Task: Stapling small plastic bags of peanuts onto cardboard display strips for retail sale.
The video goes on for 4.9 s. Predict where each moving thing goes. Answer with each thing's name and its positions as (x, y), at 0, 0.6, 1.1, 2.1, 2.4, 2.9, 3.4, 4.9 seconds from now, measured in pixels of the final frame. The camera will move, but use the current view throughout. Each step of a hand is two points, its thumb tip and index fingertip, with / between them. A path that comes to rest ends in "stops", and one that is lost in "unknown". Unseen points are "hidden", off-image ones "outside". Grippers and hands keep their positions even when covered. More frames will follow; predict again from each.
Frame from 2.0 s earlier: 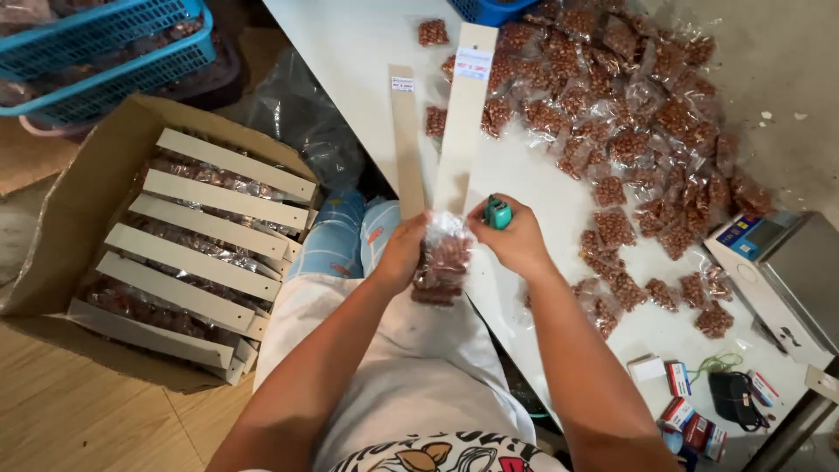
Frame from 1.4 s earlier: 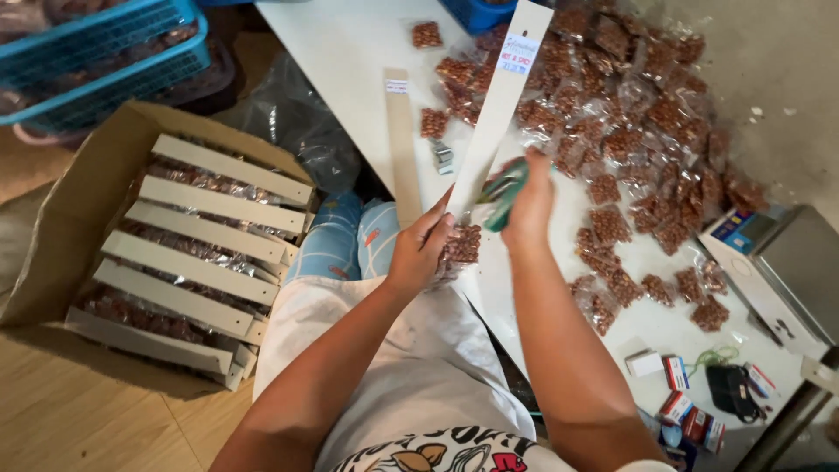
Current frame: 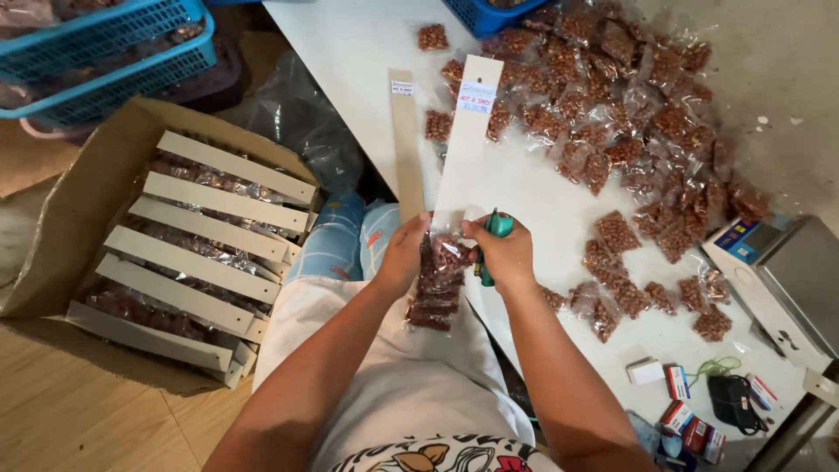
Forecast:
green stapler: (493, 244) (510, 207) (496, 195) (588, 235) (542, 236) (496, 237) (492, 203) (504, 224)
cardboard display strip with peanut bags: (456, 191) (476, 190) (452, 207) (429, 219) (430, 218) (454, 215) (465, 213) (459, 224)
small bag of peanuts: (448, 256) (454, 253) (455, 258) (430, 260) (431, 261) hidden hidden hidden
small bag of peanuts: hidden hidden hidden (554, 232) (567, 227) (448, 254) (461, 253) hidden
small bag of peanuts: hidden hidden hidden hidden hidden (569, 230) (569, 230) (458, 244)
left hand: (422, 214)/(438, 219) (454, 228)/(452, 209) (441, 233)/(432, 216) (425, 222)/(423, 231) (423, 232)/(424, 224) (436, 232)/(442, 230) (442, 233)/(449, 203) (453, 216)/(457, 207)
right hand: (463, 227)/(474, 228) (538, 163)/(519, 185) (495, 164)/(493, 174) (569, 232)/(583, 224) (531, 243)/(548, 235) (466, 231)/(477, 229) (527, 149)/(503, 172) (475, 213)/(483, 208)

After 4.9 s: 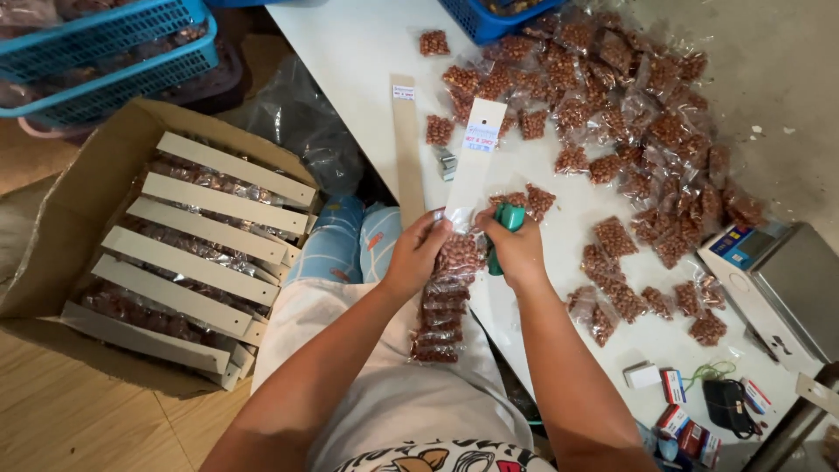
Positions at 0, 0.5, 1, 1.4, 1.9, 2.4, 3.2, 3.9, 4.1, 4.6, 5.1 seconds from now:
green stapler: (505, 231) (504, 200) (518, 195) (533, 252) (503, 209) (505, 186) (514, 219) (504, 183) (519, 172) (490, 175) (607, 247)
cardboard display strip with peanut bags: (460, 231) (460, 231) (444, 232) (428, 232) (450, 230) (452, 234) (435, 234) (448, 229) (450, 234) (456, 246) (431, 234)
small bag of peanuts: (459, 250) (458, 252) (451, 244) (431, 244) hidden hidden hidden hidden hidden hidden hidden
small bag of peanuts: (506, 202) (506, 202) (506, 202) (506, 202) (450, 236) (451, 243) (438, 235) hidden hidden hidden hidden
small bag of peanuts: (539, 201) (539, 201) (539, 201) (539, 201) (539, 201) (538, 202) (537, 204) (453, 221) (455, 224) (448, 222) (441, 220)
left hand: (455, 223)/(458, 213) (452, 221)/(453, 204) (437, 216)/(430, 200) (430, 205)/(422, 207) (424, 195)/(432, 199) (446, 211)/(449, 191) (435, 194)/(432, 196) (450, 185)/(451, 175) (443, 196)/(445, 179) (461, 210)/(464, 179) (426, 185)/(422, 185)
right hand: (476, 219)/(484, 215) (525, 160)/(505, 177) (485, 195)/(508, 187) (531, 264)/(536, 248) (478, 208)/(480, 202) (533, 133)/(510, 154) (510, 231)/(527, 217) (468, 190)/(480, 187) (510, 161)/(508, 161) (531, 122)/(506, 149) (590, 257)/(618, 246)

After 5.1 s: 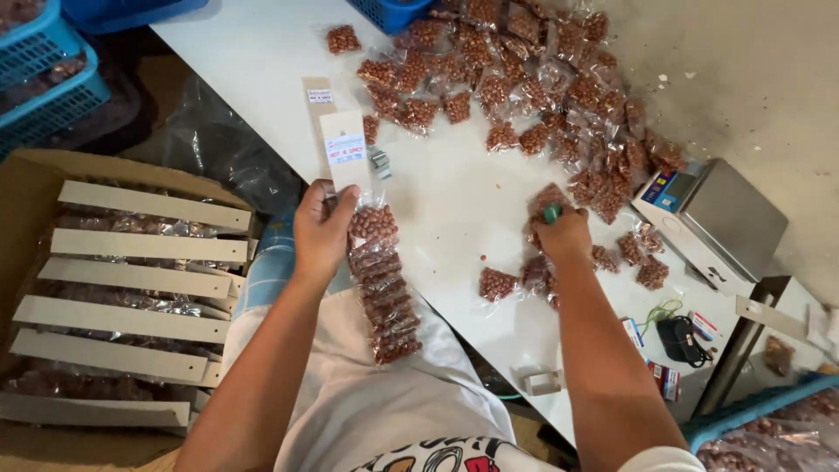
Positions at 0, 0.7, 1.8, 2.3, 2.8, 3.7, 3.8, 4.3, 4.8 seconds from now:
green stapler: (551, 214) (494, 214) (435, 154) (422, 146) (510, 209) (428, 338) (425, 336) (415, 313) (410, 294)
cardboard display strip with peanut bags: (370, 237) (373, 236) (409, 226) (414, 234) (398, 212) (392, 211) (391, 210) (398, 210) (403, 208)
small bag of peanuts: (548, 203) (466, 213) (386, 204) (387, 214) (367, 192) (358, 184) (359, 184) (362, 186) (366, 187)
left hand: (353, 188)/(350, 189) (352, 188)/(351, 184) (374, 181)/(372, 164) (382, 183)/(385, 159) (348, 152)/(359, 154) (336, 149)/(346, 154) (336, 150)/(348, 155) (340, 147)/(353, 153) (346, 147)/(358, 150)
right hand: (536, 227)/(560, 211) (467, 227)/(482, 229) (399, 162)/(415, 152) (448, 99)/(435, 117) (507, 200)/(512, 190) (436, 351)/(397, 300) (434, 350)/(398, 298) (420, 328)/(387, 272) (409, 310)/(391, 245)

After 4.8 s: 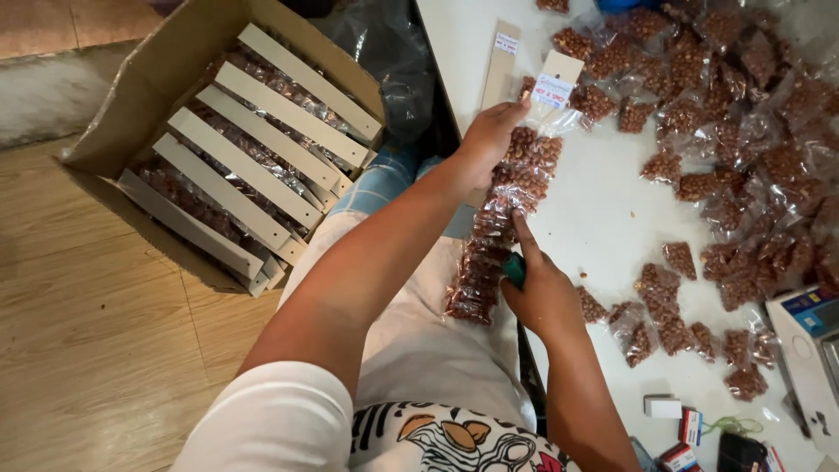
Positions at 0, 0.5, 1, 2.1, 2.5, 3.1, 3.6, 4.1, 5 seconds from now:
green stapler: (514, 269) (551, 289) (554, 299) (617, 333) (563, 317) (577, 288) (542, 257) (548, 259) (579, 249)
cardboard display strip with peanut bags: (515, 187) (467, 166) (270, 129) stops
labelled cardboard display strip: (497, 87) (497, 87) (497, 87) (482, 107) (469, 109) (464, 65) (496, 70) (599, 142) (581, 112)
small bag of peanuts: (534, 148) (458, 134) hidden hidden hidden hidden hidden hidden hidden
small bag of peanuts: (589, 305) (589, 305) (589, 305) (589, 305) (587, 295) (573, 245) (567, 240) (516, 276) (528, 260)
left hand: (527, 101)/(529, 110) (440, 88)/(457, 69) (346, 91)/(363, 109) (487, 177)/(446, 157) (448, 161)/(434, 172) (424, 177)/(432, 171) (458, 203)/(463, 195) (529, 234)/(525, 232) (521, 220)/(528, 218)
right hand: (504, 282)/(519, 215) (532, 301)/(550, 230) (537, 302)/(542, 247) (599, 341)/(617, 333) (572, 327)/(557, 292) (567, 294)/(573, 271) (531, 262)/(560, 257) (528, 266)/(536, 240) (542, 238)/(556, 244)

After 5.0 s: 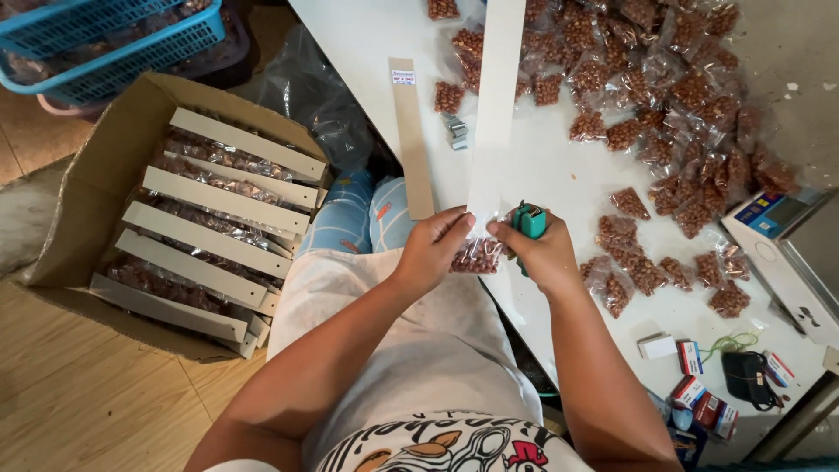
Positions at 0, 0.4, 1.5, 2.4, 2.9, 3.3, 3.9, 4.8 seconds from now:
green stapler: (527, 228) (521, 216) (633, 286) (550, 214) (541, 203) (577, 256) (557, 240) (551, 193)
labelled cardboard display strip: (496, 105) (484, 98) (498, 123) (546, 110) (632, 129) (524, 129) (531, 122) (639, 141)
small bag of peanuts: (598, 274) (599, 273) (602, 272) (496, 248) (487, 257) (481, 263) hidden hidden
small bag of peanuts: hidden hidden hidden (607, 272) (607, 272) (557, 268) (483, 262) (519, 241)
left hand: (468, 217)/(475, 214) (459, 211)/(464, 202) (492, 238)/(487, 207) (492, 220)/(499, 200) (497, 223)/(517, 193) (465, 234)/(463, 220) (475, 213)/(479, 220) (511, 216)/(526, 187)
right hand: (491, 228)/(506, 230) (491, 227)/(504, 224) (615, 295)/(637, 292) (505, 218)/(523, 212) (591, 164)/(551, 186) (556, 266)/(590, 259) (524, 248)/(531, 249) (605, 153)/(559, 172)

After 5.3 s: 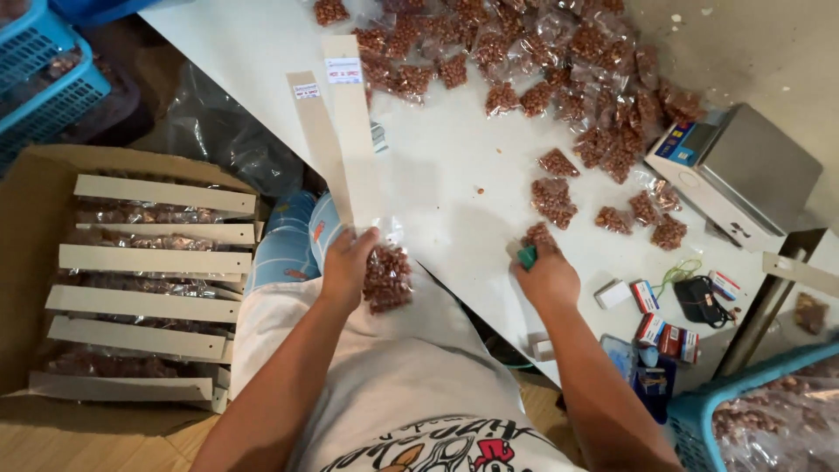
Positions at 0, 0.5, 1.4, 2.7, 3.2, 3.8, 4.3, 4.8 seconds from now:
green stapler: (527, 257) (459, 210) (445, 182) (453, 206) (437, 202) (510, 226) (441, 202) (449, 175)
labelled cardboard display strip: (359, 164) (413, 135) (464, 115) (415, 172) (449, 186) (382, 197) (404, 193) (406, 187)
small bag of peanuts: (539, 240) (398, 251) (399, 250) hidden hidden hidden hidden hidden
small bag of peanuts: (558, 163) (558, 163) (558, 163) (413, 245) (421, 256) (396, 250) hidden hidden
small bag of peanuts: (549, 195) (549, 195) (549, 195) (549, 195) (549, 195) (504, 205) (396, 242) (396, 245)
left hand: (378, 229)/(372, 235) (389, 212)/(407, 216) (410, 224)/(411, 191) (397, 223)/(398, 215) (412, 237)/(415, 208) (381, 219)/(377, 214) (378, 204)/(399, 206) (387, 216)/(388, 193)
right hand: (518, 268)/(540, 244) (426, 222)/(434, 215) (473, 127)/(443, 157) (430, 199)/(431, 200) (456, 157)/(445, 190) (500, 229)/(514, 216) (410, 211)/(416, 197) (464, 124)/(448, 150)

